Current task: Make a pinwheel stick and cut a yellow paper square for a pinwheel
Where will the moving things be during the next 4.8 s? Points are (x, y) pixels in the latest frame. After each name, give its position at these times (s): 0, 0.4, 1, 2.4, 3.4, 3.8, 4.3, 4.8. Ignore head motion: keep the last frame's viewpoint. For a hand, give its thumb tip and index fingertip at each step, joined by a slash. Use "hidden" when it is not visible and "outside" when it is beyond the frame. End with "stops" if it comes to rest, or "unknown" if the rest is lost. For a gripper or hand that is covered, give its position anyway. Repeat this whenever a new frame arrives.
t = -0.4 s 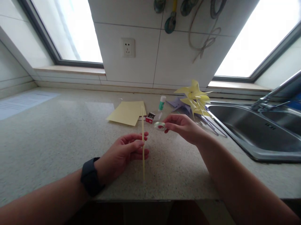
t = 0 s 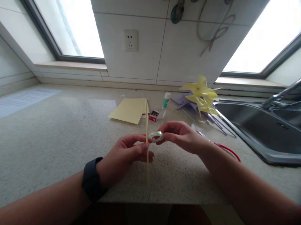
rolled yellow paper stick: (148, 143) (146, 140) (146, 141) (144, 142) (155, 143) (153, 142) stops
small clear tape roll: (156, 136) (154, 141) (154, 144) (153, 136) (160, 145) stops
left hand: (149, 145)/(150, 142) (149, 143)/(151, 140) (149, 142)/(152, 140) (147, 142)/(150, 138) (154, 153)/(161, 153) (155, 152)/(161, 150) stops
right hand: (161, 136)/(160, 136) (161, 147)/(158, 135) (159, 148)/(163, 140) (157, 142)/(158, 141) (165, 149)/(160, 158) (167, 150)/(165, 157) (166, 149)/(164, 154) (167, 150)/(165, 157)

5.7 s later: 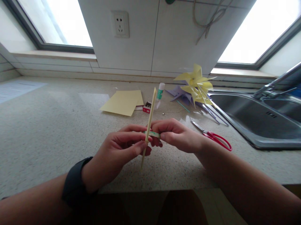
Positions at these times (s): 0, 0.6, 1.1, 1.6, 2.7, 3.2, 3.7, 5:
rolled yellow paper stick: (148, 129) (149, 130) (147, 129) (150, 129) (138, 123) (142, 125) (140, 124) (142, 127)
small clear tape roll: (153, 134) (151, 134) (154, 133) (155, 136) (150, 127) (152, 132) (152, 130) (152, 135)
left hand: (148, 145)/(155, 142) (148, 146)/(155, 142) (147, 143)/(153, 139) (149, 147)/(154, 143) (143, 133)/(147, 129) (145, 140)/(150, 137) (143, 137)/(148, 135) (145, 137)/(148, 132)
right hand: (160, 141)/(160, 146) (154, 138)/(158, 145) (161, 138)/(164, 143) (159, 140)/(161, 143) (158, 134)/(154, 138) (159, 136)/(153, 148) (158, 134)/(161, 143) (158, 139)/(148, 145)

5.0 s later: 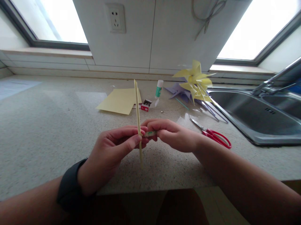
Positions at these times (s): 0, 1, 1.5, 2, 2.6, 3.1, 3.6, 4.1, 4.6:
left hand: (142, 136)/(145, 130) (141, 137)/(145, 133) (141, 136)/(145, 131) (142, 139)/(146, 134) (145, 143)/(149, 137) (145, 141)/(149, 136) (142, 136)/(145, 131) (141, 136)/(144, 130) (143, 139)/(146, 133)
right hand: (156, 137)/(146, 144) (159, 138)/(156, 143) (156, 136)/(154, 142) (154, 139)/(151, 144) (154, 142)/(146, 147) (150, 141)/(144, 146) (156, 139)/(151, 145) (155, 140)/(146, 146) (152, 140)/(148, 146)

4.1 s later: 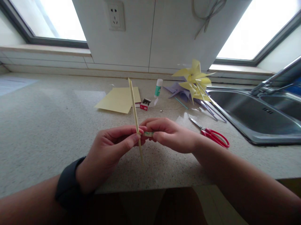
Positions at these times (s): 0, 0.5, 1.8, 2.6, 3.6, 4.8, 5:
right hand: (153, 139)/(144, 145) (151, 139)/(147, 144) (155, 136)/(157, 140) (151, 137)/(150, 141) (149, 138)/(143, 143) stops

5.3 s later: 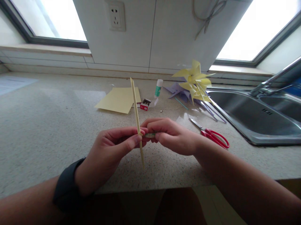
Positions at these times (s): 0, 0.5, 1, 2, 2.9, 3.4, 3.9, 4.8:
rolled yellow paper stick: (138, 123) (137, 124) (138, 125) (139, 125) (131, 120) (134, 120) stops
small clear tape roll: (150, 135) (149, 135) (149, 136) (149, 137) (151, 120) (146, 126) (148, 133) (148, 134)
left hand: (142, 136)/(145, 130) (142, 135)/(144, 130) (142, 136)/(145, 131) (143, 137)/(145, 132) (135, 126)/(136, 123) (140, 132)/(143, 127) (141, 133)/(146, 128) (140, 131)/(143, 128)
right hand: (156, 139)/(144, 145) (154, 139)/(146, 146) (155, 140)/(144, 147) (155, 140)/(144, 147) (152, 130)/(148, 111) (149, 130)/(144, 137) (156, 137)/(147, 147) (155, 140)/(155, 148)

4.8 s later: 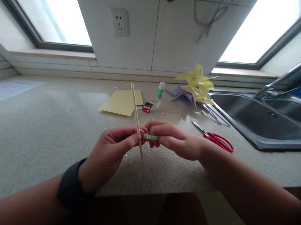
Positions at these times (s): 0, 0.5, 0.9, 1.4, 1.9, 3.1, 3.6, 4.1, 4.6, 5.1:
rolled yellow paper stick: (137, 124) (137, 125) (138, 126) (137, 126) (135, 125) (133, 117) (130, 118) (129, 119) (131, 122) (137, 127)
small clear tape roll: (150, 137) (150, 137) (150, 136) (149, 138) (149, 132) (147, 128) (146, 126) (144, 123) (152, 120) (153, 124)
left hand: (142, 134)/(146, 131) (143, 134)/(145, 130) (142, 133)/(145, 129) (142, 134)/(145, 130) (140, 129)/(144, 127) (139, 130)/(139, 125) (137, 127)/(137, 123) (134, 123)/(135, 121) (135, 123)/(138, 120) (140, 129)/(139, 126)
right hand: (158, 143)/(157, 151) (159, 142)/(158, 150) (159, 142)/(160, 149) (156, 142)/(159, 151) (159, 135)/(149, 128) (155, 131)/(157, 130) (158, 128)/(160, 127) (161, 125)/(157, 117) (156, 126)/(159, 120) (155, 128)/(152, 125)

